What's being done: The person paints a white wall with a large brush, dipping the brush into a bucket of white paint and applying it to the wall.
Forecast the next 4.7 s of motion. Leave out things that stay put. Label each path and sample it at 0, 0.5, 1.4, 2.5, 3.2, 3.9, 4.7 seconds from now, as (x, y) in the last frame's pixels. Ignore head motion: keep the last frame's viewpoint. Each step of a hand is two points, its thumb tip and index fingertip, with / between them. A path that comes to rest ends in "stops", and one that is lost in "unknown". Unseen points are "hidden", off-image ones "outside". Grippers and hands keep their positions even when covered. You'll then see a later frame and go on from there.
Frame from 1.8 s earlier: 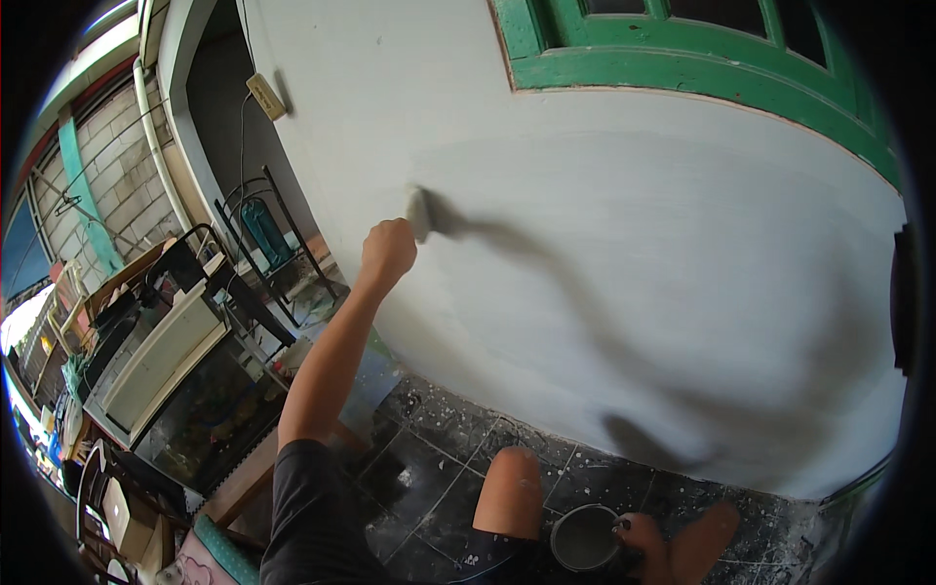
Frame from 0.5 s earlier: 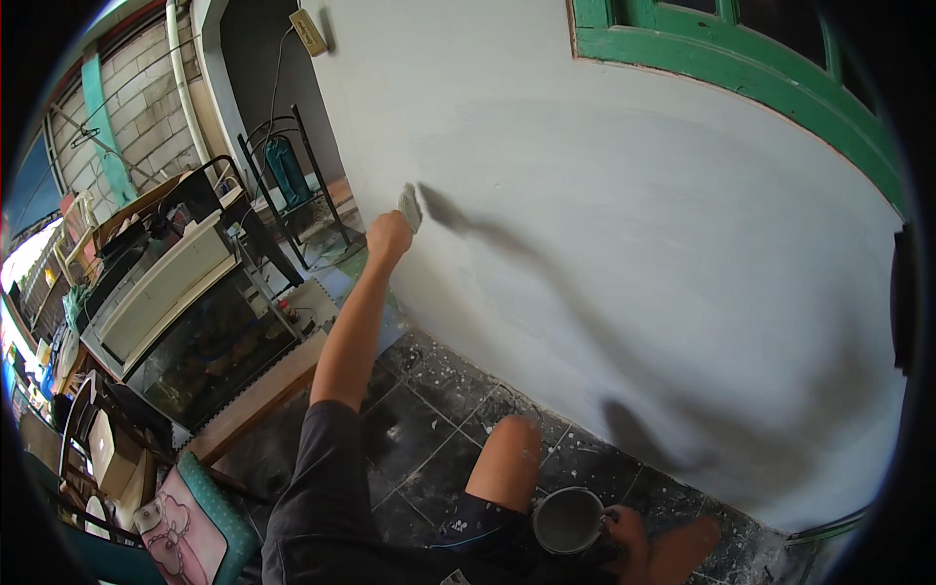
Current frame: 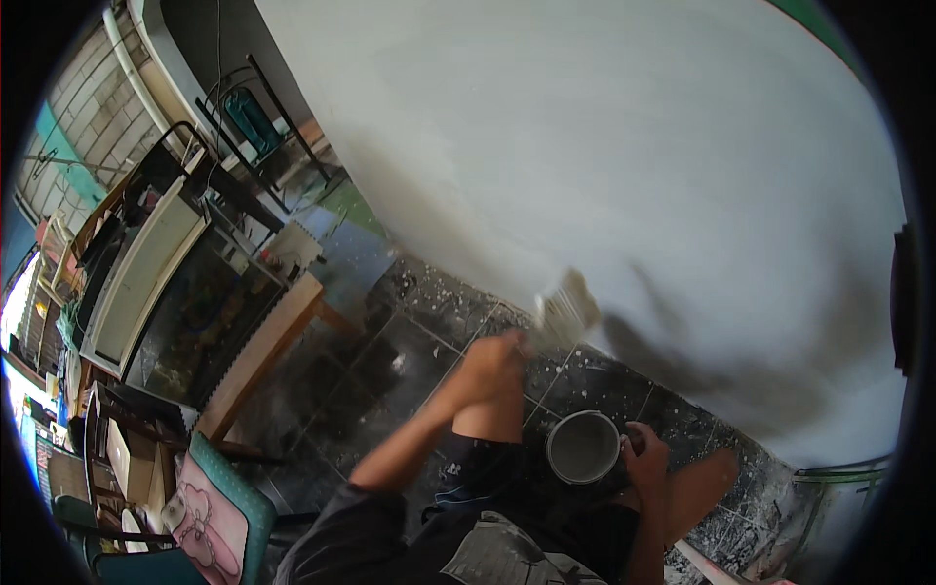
large paintbrush with red-tipped handle: (553, 322) (576, 472) (584, 445) (604, 463) (617, 469) stops
left hand: (522, 363)/(523, 345) (582, 476)/(584, 489) (559, 457)/(563, 468) (550, 446)/(555, 457) (552, 451)/(554, 459) (555, 450)/(554, 460) outside
right hand: (622, 442)/(628, 429) (572, 489)/(575, 469) (575, 455)/(582, 447) (604, 470)/(611, 461) (618, 474)/(625, 467) stops

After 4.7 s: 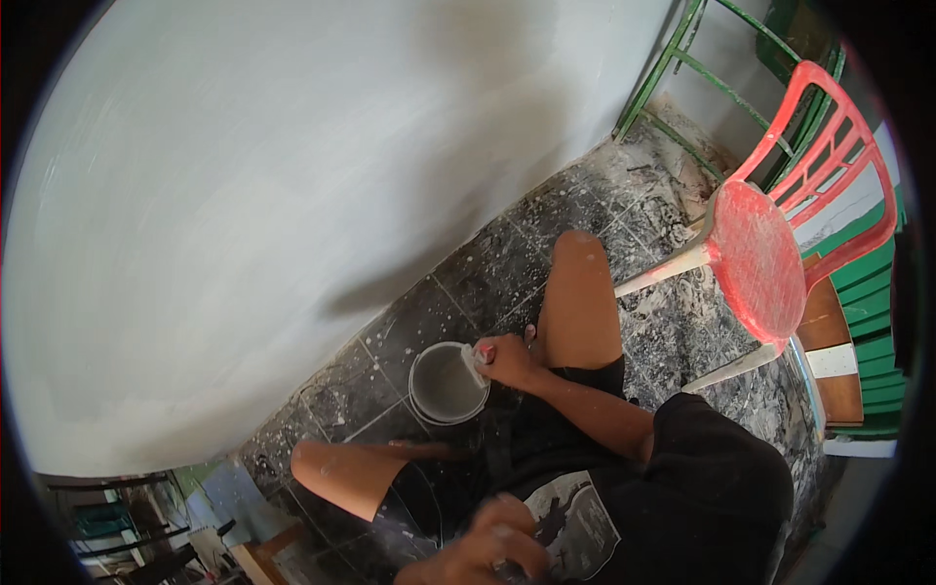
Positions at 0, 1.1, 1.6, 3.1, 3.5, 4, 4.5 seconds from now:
large paintbrush with red-tipped handle: (477, 360) (482, 369) (482, 356) (485, 381) (472, 385) (486, 375) (485, 374)
left hand: outside (392, 380)/(387, 373) (392, 367)/(392, 361) (476, 385)/(490, 377) (443, 396)/(469, 407) (243, 391)/(270, 387) (268, 396)/(288, 395)
right hand: (478, 366)/(479, 353) (491, 362)/(492, 356) (489, 347)/(496, 341) (480, 370)/(489, 382) (501, 390)/(494, 378) (511, 384)/(499, 367) (512, 382)/(499, 365)

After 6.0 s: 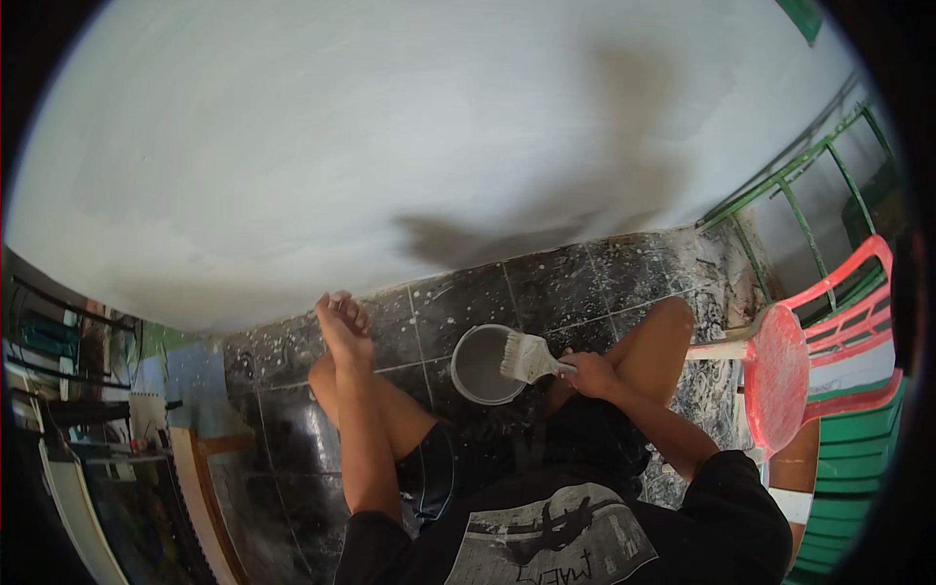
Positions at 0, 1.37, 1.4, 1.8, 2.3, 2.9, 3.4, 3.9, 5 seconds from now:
large paintbrush with red-tipped handle: (538, 361) (644, 199) (633, 198) (656, 194) (578, 192) (670, 170) (713, 179) (671, 154) (720, 124)
left hand: (324, 294)/(342, 300) (241, 347)/(255, 342) (242, 348)/(257, 344) (243, 352)/(258, 346) (250, 328)/(265, 323) (244, 316)/(260, 310) (232, 314)/(248, 307) (224, 288)/(240, 282) (259, 280)/(273, 268)
right hand: (562, 370)/(562, 364) (660, 218)/(661, 209) (641, 222)/(642, 212) (661, 212)/(663, 204) (601, 216)/(599, 208) (668, 192)/(667, 195) (712, 197)/(712, 192) (686, 178)/(686, 169) (727, 148)/(723, 145)

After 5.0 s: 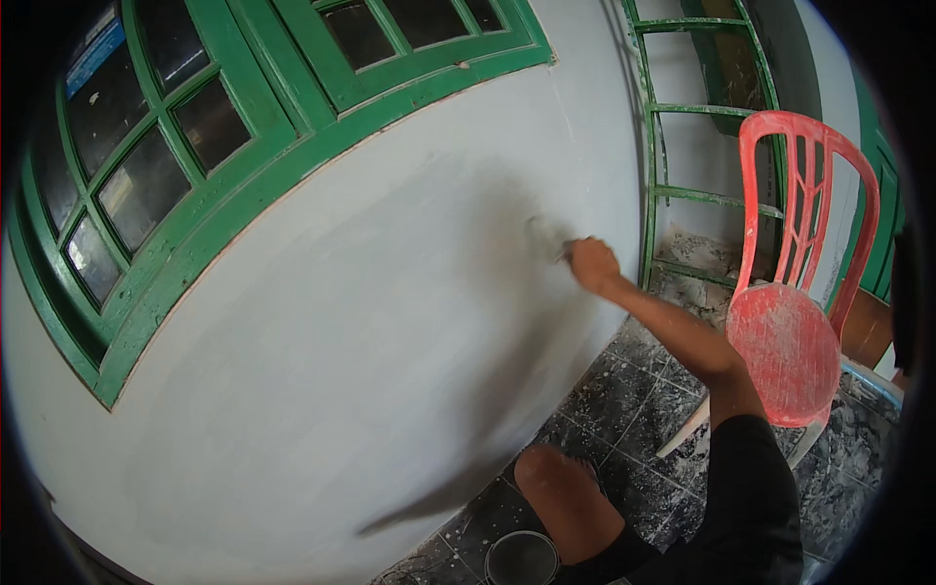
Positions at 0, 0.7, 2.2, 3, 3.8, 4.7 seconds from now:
large paintbrush with red-tipped handle: (554, 244) (582, 182) (520, 556) stops
left hand: (313, 571)/(320, 560) (314, 584)/(321, 574) outside outside outside outside
right hand: (574, 258)/(572, 256) (596, 188)/(598, 191) (531, 548)/(534, 546) (538, 539)/(540, 534) (545, 537)/(548, 529) (538, 541)/(545, 530)

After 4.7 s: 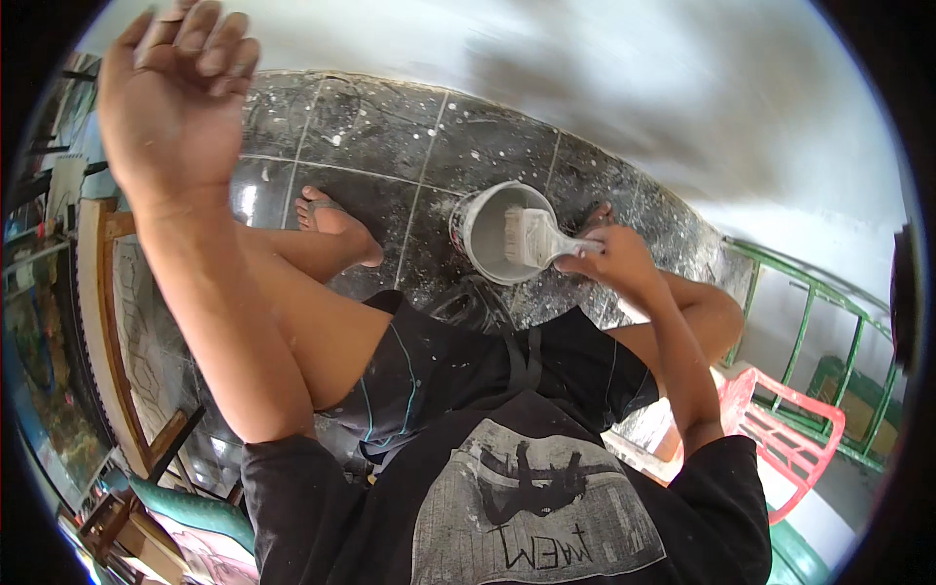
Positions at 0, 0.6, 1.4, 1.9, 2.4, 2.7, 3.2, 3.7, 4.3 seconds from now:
large paintbrush with red-tipped handle: (546, 241) (542, 237) (563, 263) (564, 264) (564, 265) (570, 263) (581, 238) (639, 78) outside
left hand: (171, 13)/outside outside outside (221, 1)/outside (263, 17)/(295, 20) (414, 52)/(437, 70) (581, 275)/(578, 285) (633, 117)/(626, 140) outside
right hand: (580, 255)/(588, 252) (573, 249)/(583, 246) (585, 288)/(584, 288) (583, 288)/(581, 289) (582, 290)/(581, 285) (585, 290)/(586, 284) (581, 315)/(596, 285) (736, 288)/(731, 280) (735, 281)/(734, 274)

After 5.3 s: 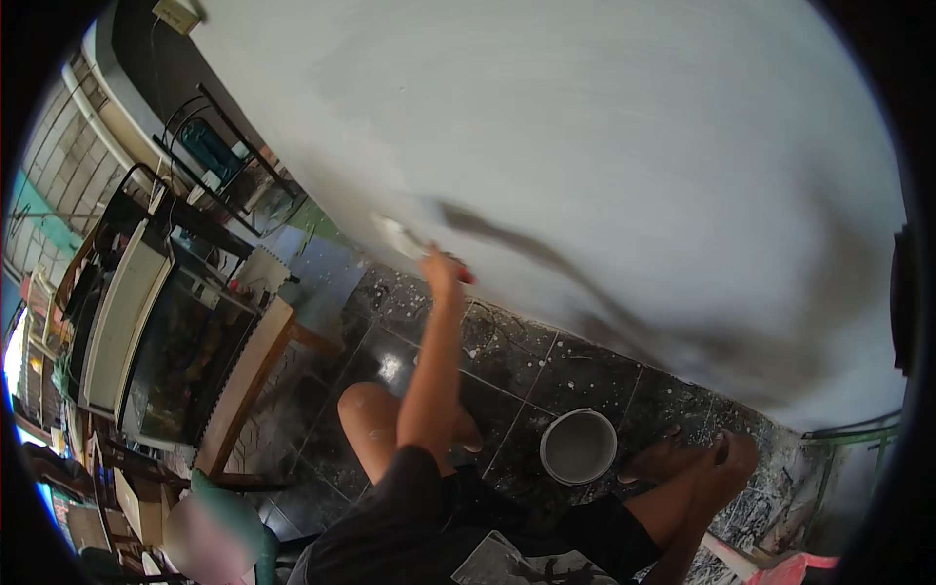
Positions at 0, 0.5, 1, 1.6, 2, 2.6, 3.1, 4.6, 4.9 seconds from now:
large paintbrush with red-tipped handle: (411, 244) (605, 288) (451, 290) (659, 350) (428, 296) (635, 352) (518, 298) hidden hidden
left hand: (435, 240)/(448, 255) (614, 307)/(611, 322) (474, 286)/(480, 293) (653, 380)/(647, 388) (457, 294)/(464, 301) (639, 380)/(635, 384) (514, 321)/(510, 319) (531, 371)/(540, 365) (519, 393)/(526, 368)
right hand: (723, 444)/(729, 437) (726, 456)/(733, 448) (732, 459)/(738, 452) (720, 457)/(727, 451) (728, 456)/(735, 451) (733, 483)/(735, 484) (736, 484)/(739, 481) (578, 437)/(592, 440) (560, 450)/(576, 458)

